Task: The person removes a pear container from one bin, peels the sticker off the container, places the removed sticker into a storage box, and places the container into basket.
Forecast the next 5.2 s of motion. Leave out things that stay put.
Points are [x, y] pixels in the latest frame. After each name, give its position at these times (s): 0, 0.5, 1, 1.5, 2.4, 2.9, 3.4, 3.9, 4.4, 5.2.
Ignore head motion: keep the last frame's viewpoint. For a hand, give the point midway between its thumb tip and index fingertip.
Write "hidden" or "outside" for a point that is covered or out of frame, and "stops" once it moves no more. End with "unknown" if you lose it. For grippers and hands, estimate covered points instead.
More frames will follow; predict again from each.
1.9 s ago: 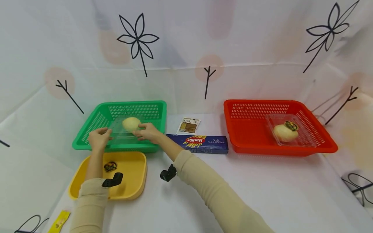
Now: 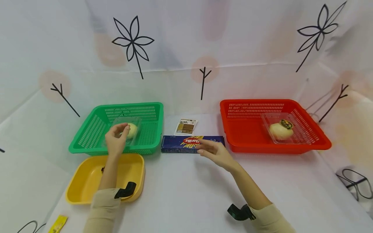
clear plastic container with pear: [285, 129] [285, 129] [285, 129] [285, 129] [282, 128] [277, 128] [261, 128] [254, 126] [253, 126] [260, 120]
round black and yellow sticker: [286, 124] [286, 124] [286, 124] [286, 124] [285, 124] [280, 124] [262, 123] [256, 122] [255, 121] [262, 114]
left hand: [132, 126] [160, 124] [183, 124] [206, 124] [234, 129] [242, 128] [254, 126] [256, 126] [257, 128] [255, 124]
right hand: [203, 147] [245, 141] [284, 129] [307, 123] [303, 126] [299, 129] [282, 128] [276, 128] unknown

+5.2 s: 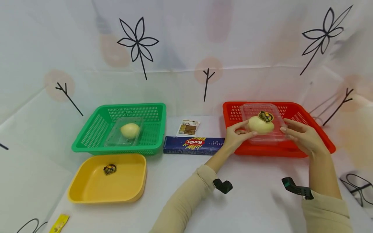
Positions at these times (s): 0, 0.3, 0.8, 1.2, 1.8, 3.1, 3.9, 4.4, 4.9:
clear plastic container with pear: [264, 122] [261, 123] [248, 130] [230, 139] [211, 151] [200, 172] stops
round black and yellow sticker: [266, 116] [263, 115] [251, 122] [233, 132] [214, 144] [204, 165] stops
left hand: [258, 126] [253, 127] [237, 135] [218, 144] [199, 158] [192, 176] [201, 156] [207, 153] [210, 154]
right hand: [290, 124] [287, 125] [274, 131] [255, 141] [234, 155] [222, 176] [221, 172] [219, 162] [220, 163]

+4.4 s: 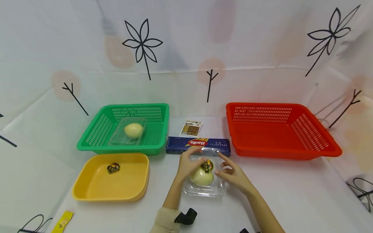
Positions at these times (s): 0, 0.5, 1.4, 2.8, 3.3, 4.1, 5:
left hand: [209, 154] [213, 154] [214, 160] [211, 159] [208, 161] [212, 162] [212, 160]

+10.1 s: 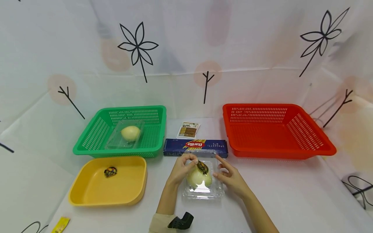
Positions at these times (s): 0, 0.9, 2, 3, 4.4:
round black and yellow sticker: [202, 168] [194, 165] [141, 171] [125, 181] [124, 181]
left hand: [203, 162] [196, 160] [140, 168] [127, 179] [126, 179]

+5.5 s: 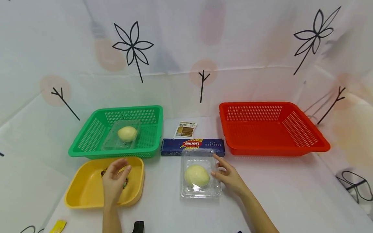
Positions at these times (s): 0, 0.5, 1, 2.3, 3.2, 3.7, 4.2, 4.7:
clear plastic container with pear: [200, 174] [200, 174] [200, 174] [200, 176] [197, 172] [193, 159] [183, 139] [167, 127]
left hand: [132, 165] [158, 164] [182, 167] [190, 178] [187, 176] [181, 166] [170, 149] [154, 134]
right hand: [218, 165] [218, 165] [218, 165] [220, 172] [218, 169] [214, 156] [204, 137] [186, 125]

